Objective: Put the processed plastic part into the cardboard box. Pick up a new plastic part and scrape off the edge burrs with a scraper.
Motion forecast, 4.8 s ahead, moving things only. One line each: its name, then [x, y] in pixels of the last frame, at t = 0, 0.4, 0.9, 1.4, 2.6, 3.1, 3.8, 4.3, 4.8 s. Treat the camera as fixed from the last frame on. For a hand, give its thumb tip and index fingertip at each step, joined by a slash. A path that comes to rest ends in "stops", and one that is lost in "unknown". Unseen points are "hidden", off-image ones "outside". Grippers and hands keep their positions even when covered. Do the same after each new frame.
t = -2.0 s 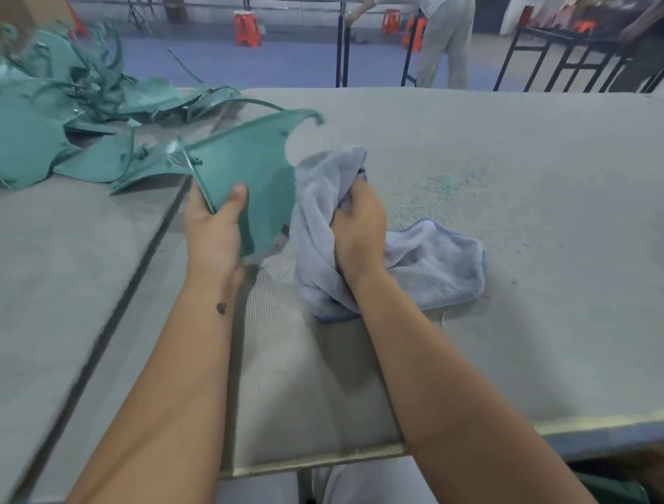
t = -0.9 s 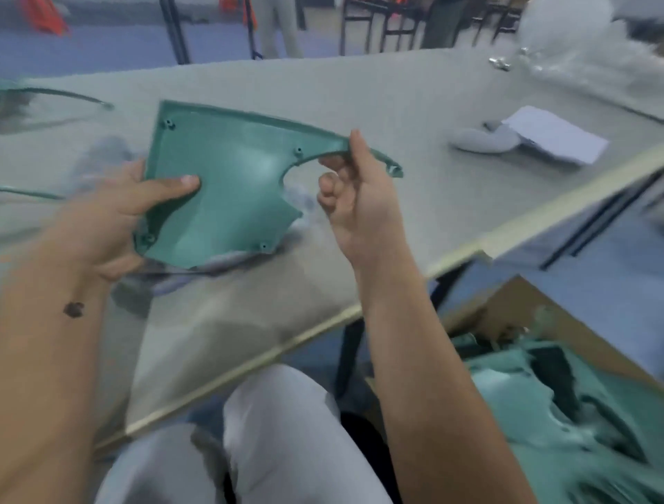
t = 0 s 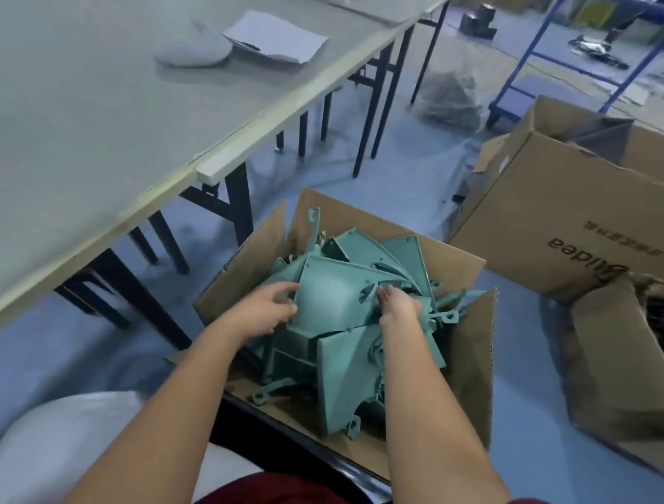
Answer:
teal curved plastic panel: [334, 294] [327, 293] [226, 317] hidden hidden hidden hidden hidden hidden
left hand: [297, 304]/[303, 285] [289, 272]/[304, 265] outside outside unknown
right hand: [385, 288]/[384, 289] [371, 242]/[375, 226] outside outside unknown

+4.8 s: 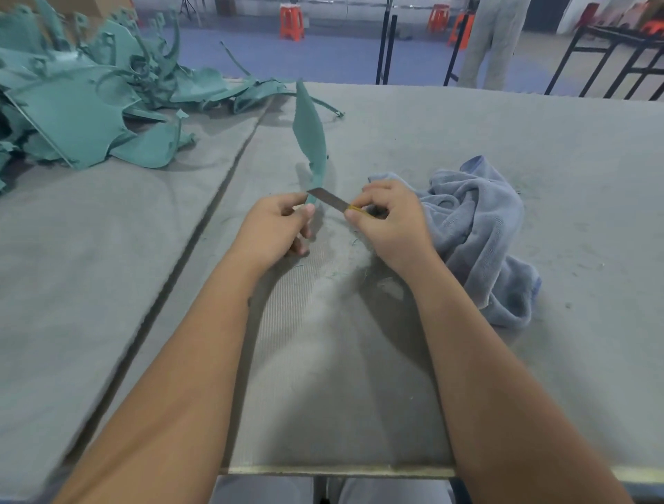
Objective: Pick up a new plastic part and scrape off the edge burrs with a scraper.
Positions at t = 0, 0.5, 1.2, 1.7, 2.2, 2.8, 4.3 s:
teal curved plastic panel: [310, 137] [304, 139] [335, 141] [350, 148] [322, 155] [361, 144] [340, 157]
yellow-handled scraper knife: [345, 206] [392, 202] [332, 214] [345, 197] [325, 217] [338, 212] [395, 192]
left hand: [309, 206]/[326, 205] [310, 199]/[326, 203] [341, 205]/[325, 221] [351, 204]/[315, 225] [352, 241]/[351, 218] [352, 226]/[360, 200] [301, 219]/[313, 215]
right hand: [349, 209]/[351, 211] [389, 177]/[362, 191] [337, 208]/[344, 231] [352, 195]/[353, 221] [331, 213]/[336, 242] [342, 207]/[356, 234] [392, 178]/[385, 191]

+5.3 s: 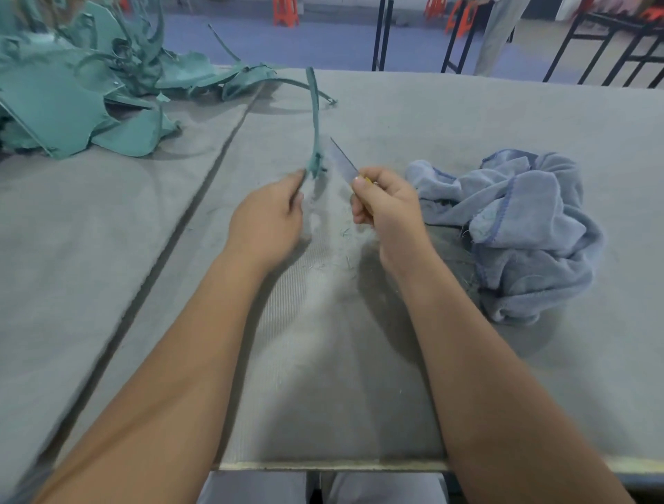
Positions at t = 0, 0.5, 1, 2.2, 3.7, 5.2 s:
teal curved plastic panel: [315, 135] [348, 149] [356, 155] [364, 157] [381, 150] [377, 151]
yellow-handled scraper knife: [353, 174] [339, 189] [332, 193] [373, 181] [350, 177] [355, 180]
left hand: [294, 190]/[300, 165] [320, 191]/[316, 183] [343, 189]/[339, 202] [321, 187]/[334, 198] [361, 182]/[320, 224] [338, 196]/[325, 225]
right hand: [355, 183]/[354, 182] [341, 191]/[339, 210] [341, 195]/[342, 218] [372, 174]/[373, 195] [361, 175]/[373, 204] [364, 176]/[375, 204]

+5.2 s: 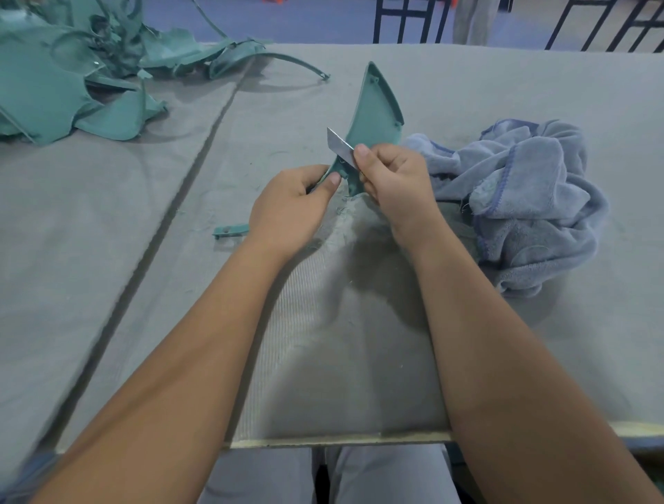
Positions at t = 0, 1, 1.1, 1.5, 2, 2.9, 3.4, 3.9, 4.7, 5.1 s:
teal curved plastic panel: [371, 123] [368, 118] [369, 117] [360, 133] [356, 123] [362, 124] [364, 124] [359, 150] [352, 145] [346, 148]
yellow-handled scraper knife: [349, 154] [358, 152] [358, 151] [405, 116] [323, 166] [338, 167] [346, 149] [376, 114] [339, 136] [339, 132]
left hand: [332, 172]/[320, 203] [330, 161]/[319, 197] [333, 161]/[321, 197] [321, 160]/[310, 186] [324, 166]/[326, 198] [334, 152]/[332, 189] [341, 141]/[323, 193] [334, 166]/[290, 207] [325, 166]/[305, 211] [321, 161]/[323, 204]
right hand: [358, 150]/[371, 179] [335, 163]/[337, 156] [335, 161]/[337, 157] [391, 128]/[392, 140] [333, 166]/[343, 193] [342, 160]/[364, 187] [354, 148]/[381, 176] [382, 121]/[383, 160] [349, 131]/[361, 166] [347, 124]/[364, 161]

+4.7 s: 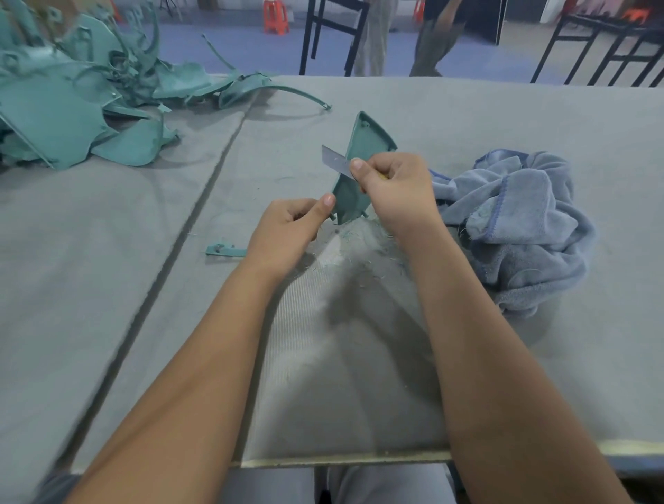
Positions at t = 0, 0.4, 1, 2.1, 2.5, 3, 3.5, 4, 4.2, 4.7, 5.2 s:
yellow-handled scraper knife: [345, 166] [345, 163] [351, 160] [385, 109] [380, 117] [353, 158] [370, 126] [374, 116] [374, 115] [374, 128] [360, 168]
left hand: [332, 193]/[313, 235] [329, 189]/[330, 228] [330, 194]/[320, 233] [329, 198]/[325, 229] [328, 196]/[327, 228] [331, 193]/[313, 231] [331, 198]/[323, 233] [333, 210]/[336, 228] [335, 209]/[338, 225] stops
right hand: [354, 162]/[366, 194] [352, 156]/[368, 189] [359, 151]/[374, 186] [399, 105]/[392, 120] [392, 113]/[385, 131] [367, 149]/[367, 173] [383, 122]/[377, 140] [385, 117]/[379, 133] [387, 111]/[380, 127] [386, 127]/[384, 149] [369, 168]/[365, 186]

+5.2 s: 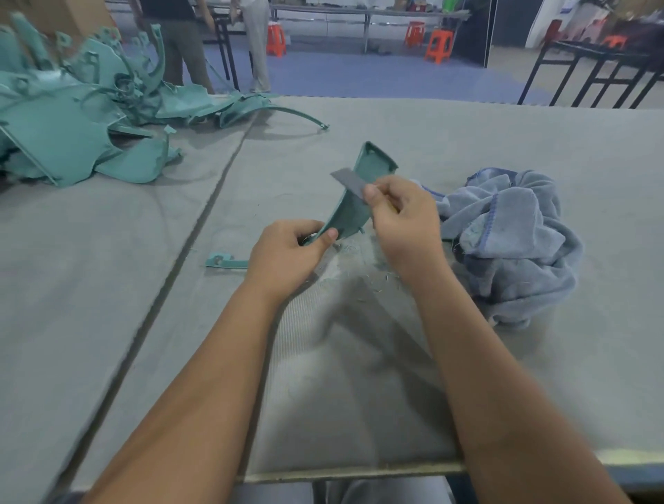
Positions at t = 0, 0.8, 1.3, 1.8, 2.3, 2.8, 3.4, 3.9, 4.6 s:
teal curved plastic panel: [354, 200] [381, 190] [308, 210] [303, 198] [311, 180] [312, 182] [308, 184] [305, 188] [317, 195]
yellow-handled scraper knife: [358, 187] [449, 185] [393, 208] [340, 231] [325, 242] [332, 239] [325, 241] [371, 203] [386, 202]
left hand: [334, 227]/[338, 238] [317, 227]/[327, 207] [292, 201]/[310, 200] [298, 219]/[298, 198] [295, 203]/[303, 186] [299, 207]/[306, 189] [294, 207]/[303, 190] [291, 210]/[294, 191] [303, 215]/[304, 201]
right hand: [367, 187]/[363, 204] [415, 189]/[425, 187] [343, 240]/[334, 222] [347, 207]/[337, 237] [327, 228]/[343, 254] [337, 223]/[351, 250] [324, 237]/[331, 255] [373, 198]/[368, 209] [388, 203]/[378, 215]

